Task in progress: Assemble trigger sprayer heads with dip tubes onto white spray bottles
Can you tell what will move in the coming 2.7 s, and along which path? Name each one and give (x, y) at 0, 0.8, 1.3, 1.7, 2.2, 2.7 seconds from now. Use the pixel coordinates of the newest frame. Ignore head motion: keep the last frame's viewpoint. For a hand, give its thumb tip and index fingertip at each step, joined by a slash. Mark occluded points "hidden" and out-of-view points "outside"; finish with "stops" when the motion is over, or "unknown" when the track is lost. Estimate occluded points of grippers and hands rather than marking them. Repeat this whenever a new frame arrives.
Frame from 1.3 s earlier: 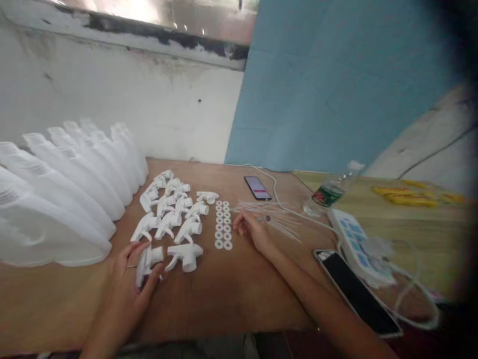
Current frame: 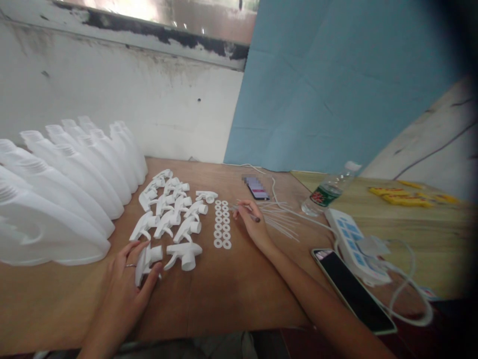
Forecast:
gray tapered metal tool: (252, 214) (241, 215) (241, 212) (242, 210) (239, 214) (239, 213)
right hand: (240, 206)/(239, 206) (230, 214)/(229, 208) (232, 209)/(230, 204) (234, 207)/(230, 205) (230, 209)/(226, 209) (231, 210)/(227, 210)

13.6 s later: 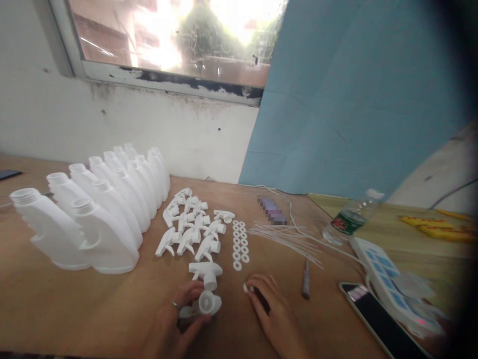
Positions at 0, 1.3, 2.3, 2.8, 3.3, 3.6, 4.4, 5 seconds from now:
white trigger sprayer head: (203, 305) (210, 305) (211, 306) (215, 308) (217, 309) (216, 309) stops
thin plastic dip tube: hidden hidden hidden hidden hidden hidden (297, 249) (251, 251)
white ring gasket: (246, 288) (212, 298) (209, 298) (214, 305) stops
left hand: (203, 311)/(200, 285) (205, 317)/(215, 298) (208, 319)/(216, 302) (212, 322)/(212, 305) (213, 321)/(213, 300) (214, 322)/(214, 292) (209, 319)/(211, 292) (207, 322)/(211, 294)
right hand: (252, 289)/(246, 288) (216, 315)/(208, 299) (221, 322)/(208, 297) (288, 233)/(283, 235) unknown

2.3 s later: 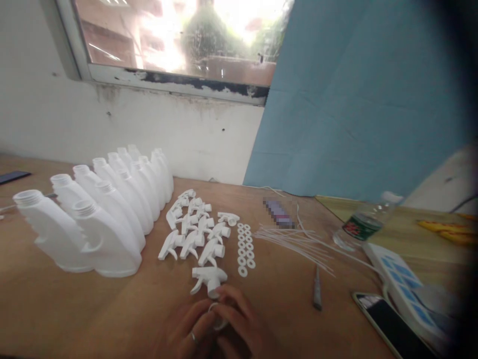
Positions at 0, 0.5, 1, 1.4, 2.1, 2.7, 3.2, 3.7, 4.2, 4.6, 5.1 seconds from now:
white trigger sprayer head: (216, 317) (220, 319) (224, 320) (222, 320) (219, 319) (218, 321) (216, 322) (216, 321) (209, 344) (283, 343) (339, 291)
white spray bottle: (109, 244) (109, 244) (109, 244) (109, 244) (109, 244) (109, 244) (109, 244) (109, 244) (109, 244) (109, 244) (110, 255)
thin plastic dip tube: hidden hidden hidden hidden (308, 257) (258, 258) (254, 274) (240, 298) (191, 256) (246, 249) (265, 279)
white ring gasket: (214, 309) (219, 317) (222, 318) (220, 318) (218, 317) (218, 319) (218, 320) hidden hidden hidden hidden
left hand: (213, 331)/(221, 313) (217, 335)/(217, 316) (218, 334)/(218, 311) (220, 334)/(219, 302) (214, 331)/(216, 301) (212, 334)/(216, 303) (213, 335)/(216, 303) (214, 333)/(215, 305) (207, 343)/(197, 318) (136, 274)/(100, 258) (143, 269)/(98, 254)
right hand: (227, 335)/(212, 307) (296, 238)/(291, 241) unknown

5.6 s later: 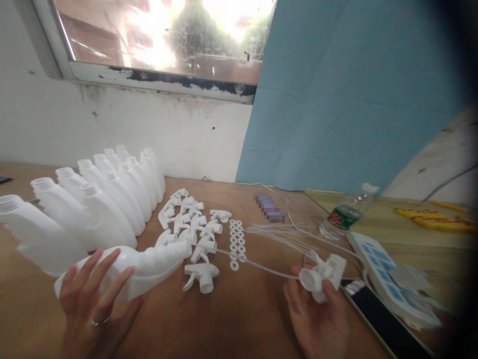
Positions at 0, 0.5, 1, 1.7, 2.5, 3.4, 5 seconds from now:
white trigger sprayer head: (323, 275) (298, 272) (260, 278) (256, 286) (260, 289) (251, 322) hidden
white spray bottle: (123, 272) (151, 281) (186, 289) (184, 293) (185, 293) (144, 328) (135, 338)
thin plastic dip tube: (259, 266) (247, 278) hidden hidden hidden hidden hidden
left hand: (135, 282)/(130, 273) (149, 293)/(161, 279) (176, 305)/(199, 285) (176, 308)/(201, 291) (176, 310)/(200, 292) (230, 336)/(228, 287) (229, 343)/(227, 301)
right hand: (321, 275)/(312, 268) (292, 276)/(286, 268) (254, 288)/(251, 270) (248, 289)/(249, 270) (243, 295)/(247, 271) (227, 322)/(224, 304) unknown

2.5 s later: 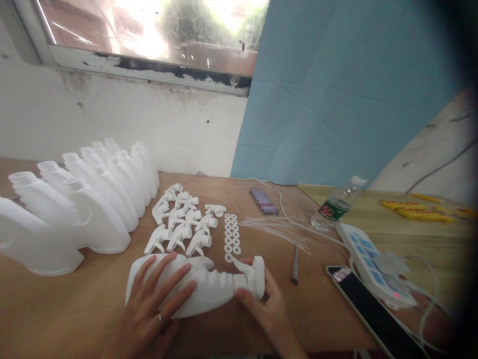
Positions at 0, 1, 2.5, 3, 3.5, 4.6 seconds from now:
white trigger sprayer head: (252, 278) (242, 311) hidden (304, 262) (289, 170) (247, 141)
white spray bottle: (179, 286) (136, 322) (125, 333) (200, 303) (241, 225) (238, 170)
left hand: (171, 302)/(195, 285) (224, 325)/(222, 279) (223, 332)/(221, 291) unknown
right hand: (237, 286)/(241, 262) (221, 311)/(219, 295) unknown

